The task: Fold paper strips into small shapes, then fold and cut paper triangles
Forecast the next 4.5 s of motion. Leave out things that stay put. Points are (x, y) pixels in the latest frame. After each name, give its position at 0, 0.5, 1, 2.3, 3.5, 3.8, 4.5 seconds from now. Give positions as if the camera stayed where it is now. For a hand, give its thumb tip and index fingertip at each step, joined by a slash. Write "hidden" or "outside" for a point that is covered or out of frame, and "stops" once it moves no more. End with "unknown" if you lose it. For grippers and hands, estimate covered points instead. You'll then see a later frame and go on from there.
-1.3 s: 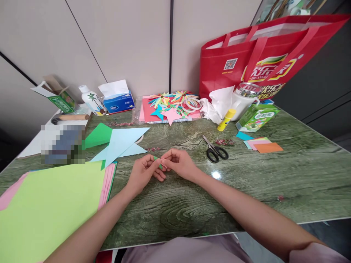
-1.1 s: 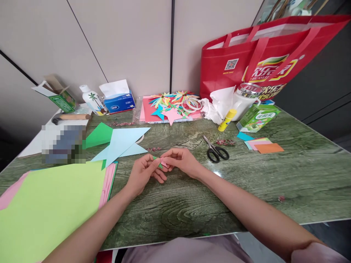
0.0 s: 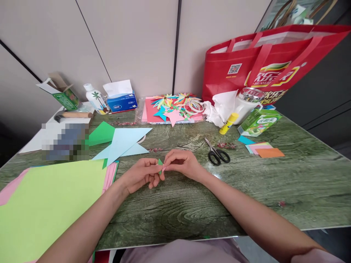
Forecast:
left hand: (164, 167)/(162, 172) (166, 166)/(164, 170) (170, 168)/(166, 170) (166, 165)/(166, 163) (169, 173)/(164, 165) stops

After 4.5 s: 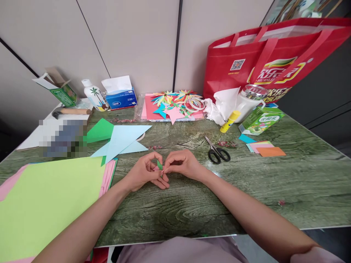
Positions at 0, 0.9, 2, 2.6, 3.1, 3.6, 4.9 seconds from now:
small green and pink folded paper: (160, 166) (161, 168) (162, 161) (161, 158) (161, 156) (160, 157) (162, 160)
left hand: (168, 172)/(162, 166) (167, 168)/(160, 165) (165, 162)/(161, 163) (163, 156)/(160, 162) (162, 156)/(161, 160) (162, 156)/(160, 158) (164, 158)/(162, 162)
right hand: (163, 172)/(165, 172) (164, 168)/(166, 168) (162, 163)/(166, 163) (163, 160)/(165, 158) (162, 158)/(163, 157) (162, 158)/(162, 158) (163, 162)/(167, 161)

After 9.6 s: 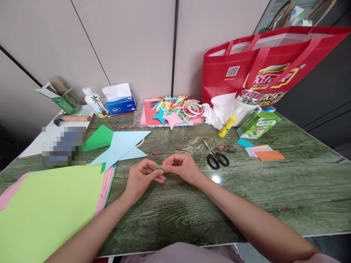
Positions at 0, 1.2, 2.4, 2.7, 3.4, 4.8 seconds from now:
left hand: (165, 171)/(158, 169) (162, 167)/(162, 172) (162, 166)/(162, 172) (166, 171)/(162, 177) (163, 170)/(164, 172) (163, 168)/(162, 172)
right hand: (162, 169)/(163, 167) (162, 168)/(165, 166) (162, 167)/(161, 164) (161, 170)/(163, 169) (162, 167)/(163, 166) (164, 163)/(162, 162)

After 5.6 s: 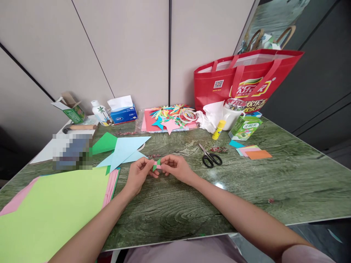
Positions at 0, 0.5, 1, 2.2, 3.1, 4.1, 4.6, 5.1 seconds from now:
small green and pink folded paper: (157, 166) (158, 164) (160, 165) (159, 163) (170, 123) hidden hidden hidden
light blue paper triangle: (125, 148) (125, 148) (125, 148) (125, 148) (125, 148) (123, 147) (140, 127) (164, 134)
left hand: (157, 161)/(155, 167) (161, 165)/(159, 168) (160, 164)/(161, 169) (162, 166)/(158, 172) (137, 164)/(144, 162) unknown
right hand: (160, 167)/(161, 164) (161, 167)/(161, 161) (162, 164)/(161, 161) (161, 165)/(159, 165) (167, 128)/(166, 133) (129, 160)/(122, 157) (148, 133)/(150, 120) (169, 141)/(173, 132)

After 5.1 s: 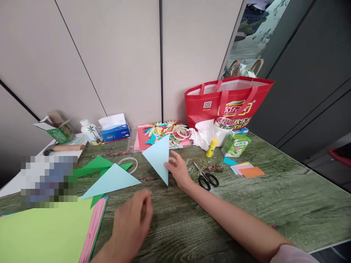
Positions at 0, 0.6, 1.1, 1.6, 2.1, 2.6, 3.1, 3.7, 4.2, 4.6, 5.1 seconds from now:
light blue paper triangle: (159, 156) (167, 162) (145, 159) (131, 185) (147, 201) (156, 180) (157, 177) (146, 170) (146, 170) (146, 170) hidden
light blue paper triangle: (113, 180) (115, 177) (154, 165) (147, 189) (150, 186) (156, 179) (156, 175) (151, 178) (151, 178) (151, 178) hidden
green paper triangle: (97, 199) (97, 199) (97, 199) (97, 199) (97, 199) (119, 171) (113, 163) (156, 188) (164, 185) (166, 188) (161, 206)
green folded paper sheet: (97, 165) (97, 165) (97, 165) (97, 165) (97, 165) (97, 165) (97, 165) (97, 165) (89, 169) (124, 148) (159, 177)
left hand: (138, 199)/(141, 189) (120, 190)/(130, 182) (159, 192)/(173, 182) (140, 175)/(140, 170) (140, 178)/(137, 189) (121, 181)/(123, 167) (109, 171)/(110, 165) (154, 187)/(151, 190) (103, 180)/(104, 163) (124, 181)/(128, 169) (140, 188)/(128, 172)
right hand: (165, 164)/(168, 153) (173, 171)/(174, 165) (163, 187)/(160, 189) (161, 195)/(162, 199) (169, 191)/(165, 188) (174, 184)/(167, 178) (174, 181)/(167, 170) (166, 190)/(168, 190) (174, 182)/(169, 179) (174, 181)/(169, 170) (169, 185)/(172, 187)

